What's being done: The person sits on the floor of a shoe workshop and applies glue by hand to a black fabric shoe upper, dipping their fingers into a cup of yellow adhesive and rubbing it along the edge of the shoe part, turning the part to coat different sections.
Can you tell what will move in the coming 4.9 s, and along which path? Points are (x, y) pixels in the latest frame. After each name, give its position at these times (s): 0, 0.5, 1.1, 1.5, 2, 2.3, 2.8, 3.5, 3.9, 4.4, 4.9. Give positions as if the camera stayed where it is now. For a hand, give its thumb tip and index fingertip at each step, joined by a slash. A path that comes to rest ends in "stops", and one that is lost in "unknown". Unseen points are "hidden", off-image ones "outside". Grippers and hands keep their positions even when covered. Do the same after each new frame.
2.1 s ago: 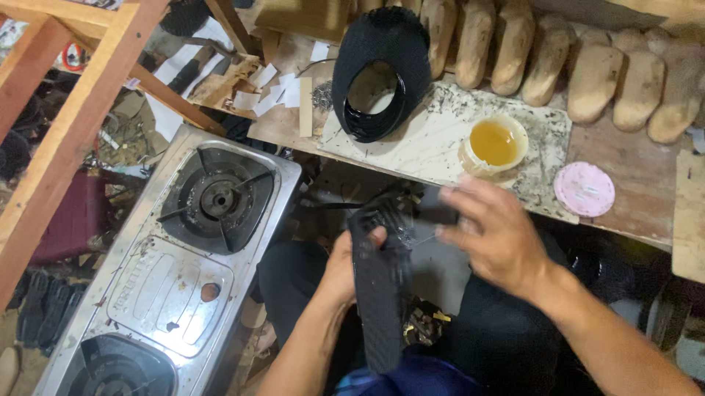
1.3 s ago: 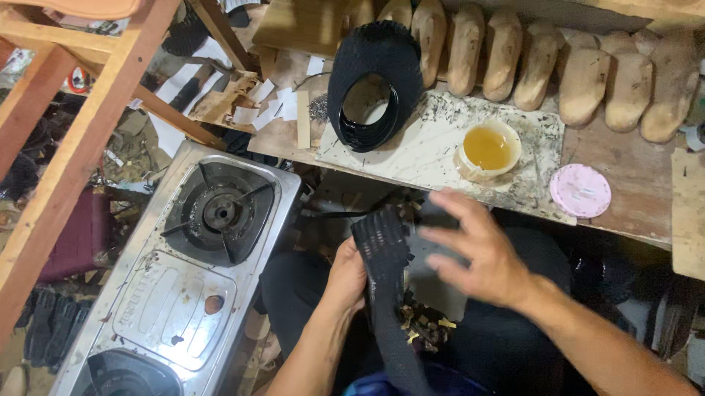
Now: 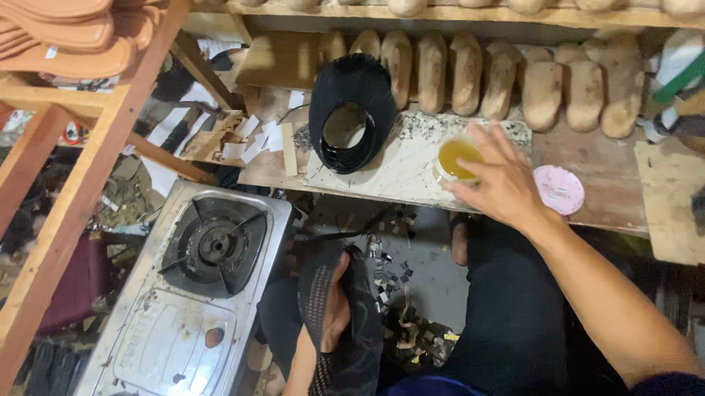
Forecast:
black mesh shoe upper: (347, 319) (364, 309) (368, 302) (381, 305) (345, 315) (353, 312) (358, 312) (360, 315) (345, 314) (359, 311) (353, 308)
left hand: (344, 254)/(346, 250) (357, 247)/(363, 239) (356, 253)/(366, 244) (361, 255)/(374, 245) (342, 251)/(350, 249) (353, 246)/(357, 246) (357, 251)/(359, 245) (372, 266)/(371, 283) (360, 266)/(369, 273) (373, 266)/(383, 270) (360, 262)/(372, 259)
right hand: (449, 192)/(456, 166) (405, 282)/(382, 262) (414, 265)/(384, 260) (399, 271)/(387, 231) (440, 193)/(450, 182) (403, 277)/(393, 250) (408, 267)/(383, 257) (406, 233)/(404, 208) (437, 198)/(447, 187) (403, 278)/(384, 260) (412, 286)/(387, 275)

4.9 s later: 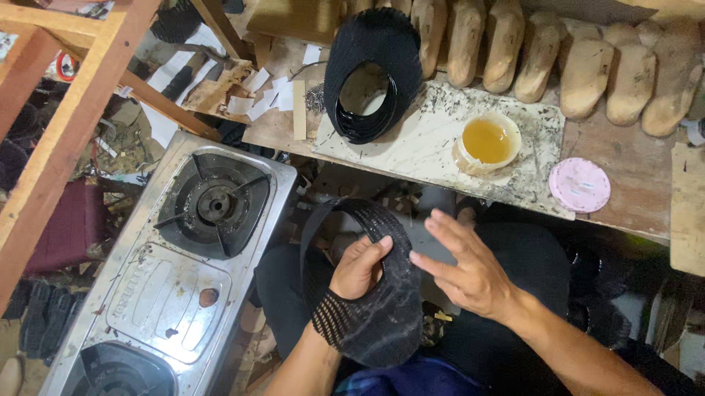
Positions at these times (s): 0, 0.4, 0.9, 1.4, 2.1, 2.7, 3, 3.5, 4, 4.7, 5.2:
black mesh shoe upper: (372, 288) (376, 285) (366, 284) (349, 278) (372, 281) (365, 294) (356, 293) (368, 297) (357, 306) (356, 312) (362, 320)
left hand: (385, 241)/(398, 239) (391, 241)/(388, 262) (387, 251)/(393, 258) (366, 244)/(376, 249) (391, 255)/(400, 263) (393, 266)/(404, 283) (382, 265)/(394, 282) (400, 272)/(412, 278) (388, 267)/(397, 259) (374, 270)/(389, 275) (394, 287)/(406, 270)
right hand: (440, 273)/(417, 259) (442, 239)/(420, 221) (444, 207)/(449, 177) (471, 196)/(478, 194) (442, 253)/(414, 235) (468, 177)/(481, 150) (481, 171)/(494, 156) (443, 265)/(417, 248) (425, 283)/(415, 239) (469, 172)/(479, 160) (440, 267)/(411, 253)

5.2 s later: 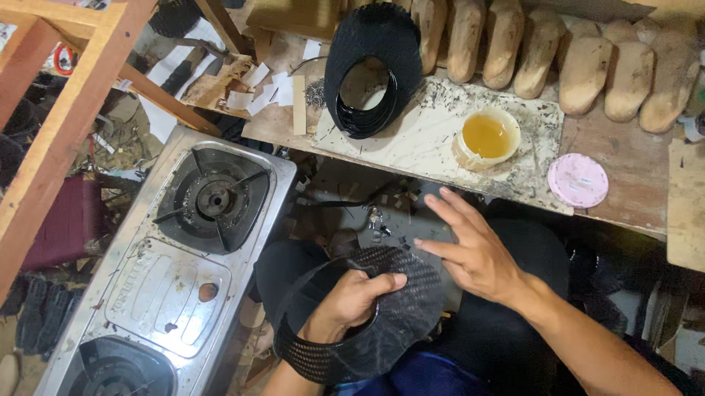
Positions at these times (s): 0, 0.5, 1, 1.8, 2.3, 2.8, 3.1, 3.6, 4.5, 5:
black mesh shoe upper: (366, 314) (363, 313) (364, 306) (368, 310) (357, 299) (363, 299) (365, 302) (370, 300) (366, 294) (373, 291)
left hand: (398, 280)/(410, 264) (390, 263)/(397, 267) (380, 265)/(389, 275) (378, 280)/(393, 265) (371, 245)/(381, 241) (368, 250)/(378, 239) (377, 252)/(387, 243) (384, 253)/(385, 230) (364, 249)/(374, 241) (381, 251)/(388, 244)
right hand: (444, 260)/(416, 246) (422, 272)/(415, 215) (467, 175)/(482, 145) (444, 253)/(416, 239) (458, 215)/(447, 196) (434, 221)/(435, 198) (430, 235)/(411, 216) (423, 236)/(401, 223) (473, 166)/(484, 151) (426, 233)/(406, 214)

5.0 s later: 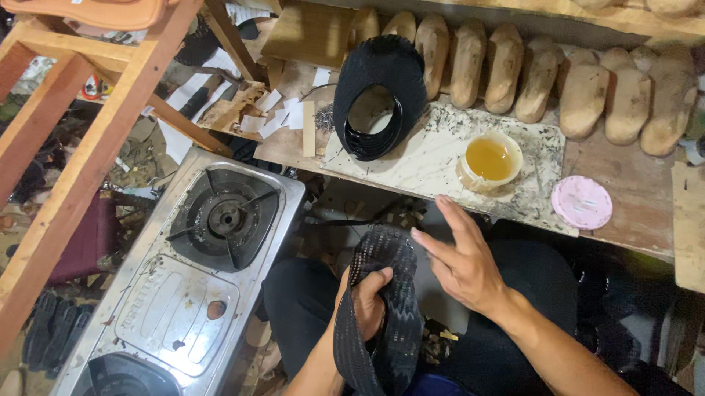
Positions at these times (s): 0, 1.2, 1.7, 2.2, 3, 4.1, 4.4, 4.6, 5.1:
left hand: (387, 270)/(394, 263) (386, 266)/(391, 253) (392, 273)/(402, 269) (389, 260)/(397, 260) (381, 267)/(383, 261) (394, 266)/(397, 269) (392, 272)/(398, 265) (388, 269)/(392, 268) (396, 268)/(395, 279)
right hand: (432, 253)/(412, 233) (422, 266)/(416, 237) (440, 252)/(414, 231) (412, 293)/(410, 240) (445, 256)/(443, 236) (419, 290)/(415, 248) (481, 202)/(493, 178) (464, 215)/(471, 203) (436, 268)/(415, 251)

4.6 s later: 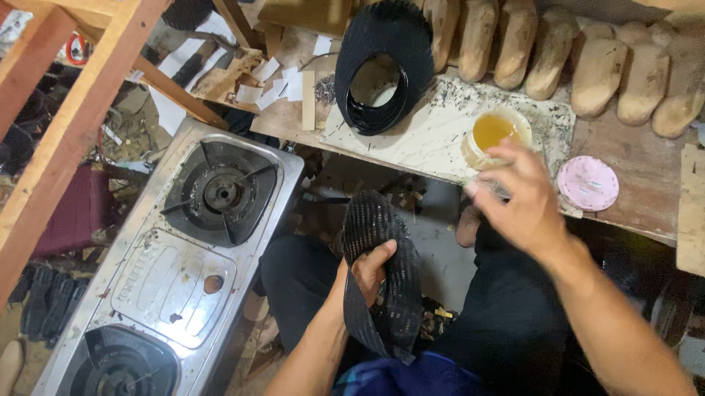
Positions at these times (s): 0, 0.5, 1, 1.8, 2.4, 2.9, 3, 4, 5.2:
black mesh shoe upper: (381, 277) (384, 275) (378, 268) (369, 268) (369, 264) (368, 253) (375, 256) (364, 256) (354, 270)
left hand: (391, 246)/(395, 245) (399, 245)/(398, 256) (387, 233)/(392, 232) (384, 240)/(379, 254) (393, 244)/(390, 265) (385, 233)/(388, 248) (392, 238)/(395, 249) (399, 241)/(410, 239) (398, 252)/(401, 263)
right hand: (471, 192)/(479, 180) (440, 246)/(419, 228) (429, 255)/(416, 239) (479, 182)/(491, 182) (439, 266)/(422, 251) (422, 273)/(421, 233) (417, 272)/(419, 225) (435, 271)/(424, 243) (446, 242)/(444, 208)

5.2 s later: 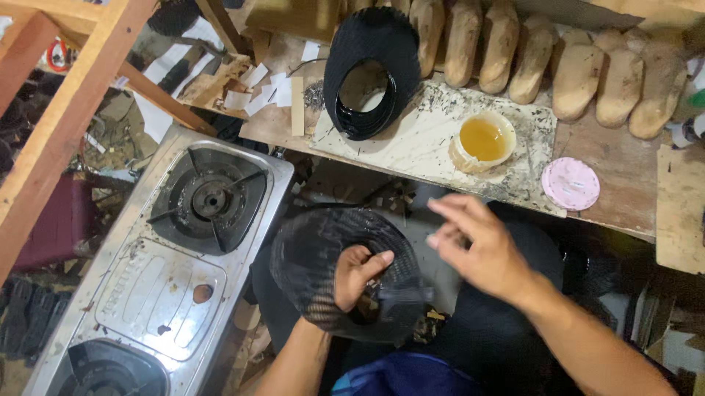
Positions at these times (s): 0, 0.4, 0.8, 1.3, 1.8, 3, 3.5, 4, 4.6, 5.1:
black mesh shoe upper: (348, 273) (366, 271) (345, 260) (332, 268) (354, 281) (325, 201) (362, 193) (403, 185) (648, 343) outside
left hand: (391, 253)/(394, 264) (375, 248)/(383, 248) (379, 241)/(392, 240) (376, 242)/(389, 247) (386, 257)/(399, 254) (353, 196)/(357, 189) (398, 230)/(402, 217) (393, 265)/(397, 249) (418, 334)/(418, 326) (401, 346)/(401, 339)
right hand: (438, 242)/(434, 208) (479, 172)/(490, 155) (421, 261)/(410, 238) (419, 276)/(394, 265) (428, 263)/(407, 260) unknown

